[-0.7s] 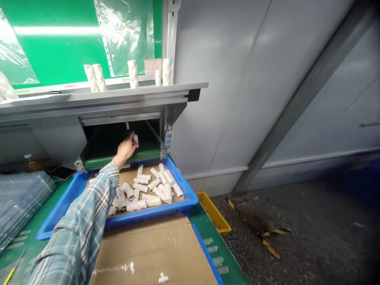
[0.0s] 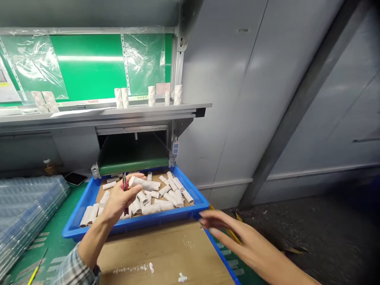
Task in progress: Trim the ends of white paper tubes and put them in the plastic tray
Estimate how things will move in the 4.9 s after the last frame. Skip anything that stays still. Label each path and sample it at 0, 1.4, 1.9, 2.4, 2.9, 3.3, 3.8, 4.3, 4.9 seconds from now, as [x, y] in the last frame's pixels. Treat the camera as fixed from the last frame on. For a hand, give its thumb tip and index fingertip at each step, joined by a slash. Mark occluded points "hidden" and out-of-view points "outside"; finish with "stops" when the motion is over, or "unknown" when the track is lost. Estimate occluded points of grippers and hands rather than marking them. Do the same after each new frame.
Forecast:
white paper tube: [144, 184] [145, 205] [143, 205] [141, 204] [141, 205] [145, 206] [148, 207] stops
pink utility knife: [125, 188] [127, 227] [127, 228] [127, 228] [127, 228] [128, 235] [131, 240] stops
left hand: [144, 184]/[143, 178] [142, 223]/[143, 212] [144, 223]/[144, 214] [144, 224]/[144, 212] [144, 224]/[144, 213] [146, 231]/[147, 216] [146, 235]/[149, 218] stops
right hand: [194, 223]/[186, 208] [152, 221]/[149, 210] [152, 221]/[149, 209] [152, 220]/[147, 209] [153, 221]/[146, 211] [157, 218]/[148, 210] stops

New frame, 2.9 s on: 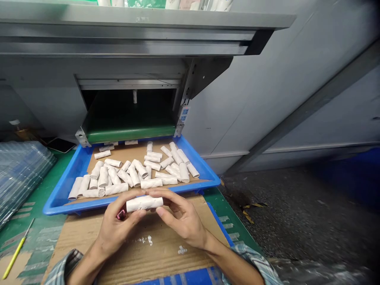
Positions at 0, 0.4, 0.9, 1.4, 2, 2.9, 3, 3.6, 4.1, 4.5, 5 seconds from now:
white paper tube: [145, 203] [148, 207] [151, 212] [151, 212] [151, 211] [151, 209] [151, 209] [151, 209] [152, 209] [153, 201] [164, 198]
pink utility knife: [122, 214] [124, 223] [127, 231] [126, 230] [127, 230] [127, 226] [127, 226] [126, 224] [127, 223] [127, 209] [95, 217]
left hand: [145, 208]/[144, 194] [147, 216]/[149, 200] [147, 219]/[153, 204] [148, 219]/[152, 204] [148, 219]/[152, 204] [149, 216]/[149, 202] [149, 216]/[150, 203] [149, 217]/[150, 202] [149, 216]/[150, 201] [141, 209]/[136, 185] [145, 198]/[142, 197]
right hand: [158, 208]/[148, 193] [164, 205]/[150, 192] [167, 205]/[151, 198] [165, 207]/[151, 196] [166, 206]/[152, 197] [168, 201]/[155, 199] [167, 203]/[155, 199] [166, 206]/[154, 199] [165, 207]/[153, 198] [160, 206]/[156, 192] [169, 204]/[167, 191]

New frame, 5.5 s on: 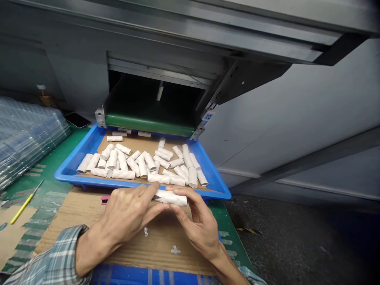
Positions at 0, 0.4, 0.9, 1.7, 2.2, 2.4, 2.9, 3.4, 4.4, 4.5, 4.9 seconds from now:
white paper tube: [170, 197] [170, 197] [171, 199] [168, 196] [168, 196] [168, 196] [168, 196] [167, 196] [164, 203] stops
pink utility knife: [106, 200] [106, 201] [106, 200] [142, 201] [140, 201] [140, 200] [140, 199] [139, 197] [108, 200] [107, 201] [107, 204]
left hand: [167, 204]/[159, 185] [166, 203]/[157, 186] [166, 206]/[158, 185] [162, 201]/[163, 187] [161, 201]/[163, 189] [161, 200]/[162, 188] [161, 199]/[163, 186] [159, 197]/[161, 185] [167, 212]/[150, 205] [167, 211]/[149, 206] [162, 206]/[150, 208]
right hand: [172, 205]/[173, 192] [172, 205]/[173, 192] [173, 206]/[174, 194] [175, 205]/[176, 186] [174, 204]/[172, 186] [174, 205]/[171, 189] [174, 204]/[174, 184] [172, 205]/[173, 186] [163, 210]/[161, 194] [162, 209]/[161, 194] [164, 206]/[163, 194]

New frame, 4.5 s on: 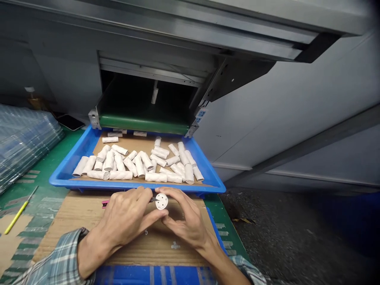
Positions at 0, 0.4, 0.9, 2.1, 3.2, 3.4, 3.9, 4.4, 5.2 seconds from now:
pink utility knife: [106, 203] [106, 206] [105, 205] [109, 203] [103, 201] [104, 202] [112, 197] [110, 200] hidden
left hand: [165, 209]/[148, 206] [161, 205]/[148, 207] [162, 204]/[147, 206] [162, 207]/[157, 202] [164, 211]/[147, 207] [162, 210]/[147, 208] [152, 200]/[161, 185] [152, 201]/[165, 189] [149, 199]/[163, 189]
right hand: [161, 207]/[159, 193] [163, 204]/[161, 192] [168, 203]/[161, 190] [168, 206]/[165, 193] [165, 208]/[155, 190] [164, 208]/[156, 191] [167, 206]/[165, 192] [169, 203]/[164, 191] [171, 203]/[165, 191]

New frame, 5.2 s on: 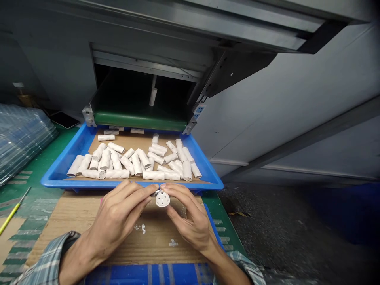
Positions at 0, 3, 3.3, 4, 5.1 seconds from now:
white paper tube: [163, 199] hidden [174, 172] [167, 153] [158, 153]
pink utility knife: hidden hidden [144, 175] [125, 161] [123, 164]

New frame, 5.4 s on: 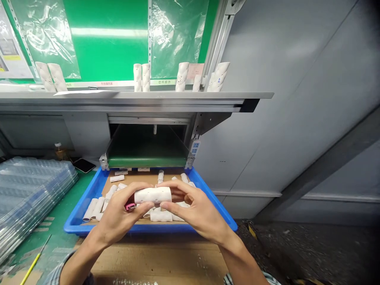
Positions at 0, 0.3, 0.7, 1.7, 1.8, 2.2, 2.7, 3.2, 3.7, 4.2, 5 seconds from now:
pink utility knife: [130, 206] [130, 206] [130, 208] [130, 208] [130, 209] [130, 206] [136, 210] [134, 202] [93, 214] [92, 216] [93, 221]
left hand: [152, 201]/[152, 188] [151, 201]/[152, 190] [152, 202]/[152, 189] [151, 203]/[151, 192] [151, 204]/[152, 191] [149, 203]/[150, 189] [151, 206]/[149, 194] [139, 202]/[140, 203] [154, 209]/[136, 208] [152, 208]/[139, 211] [151, 208]/[140, 212]
right hand: [158, 203]/[155, 187] [158, 202]/[154, 187] [160, 203]/[155, 186] [162, 204]/[157, 190] [162, 204]/[158, 190] [164, 204]/[159, 187] [149, 204]/[147, 193] [152, 202]/[149, 191] [151, 208]/[143, 193] [152, 207]/[143, 193] [155, 205]/[149, 195]

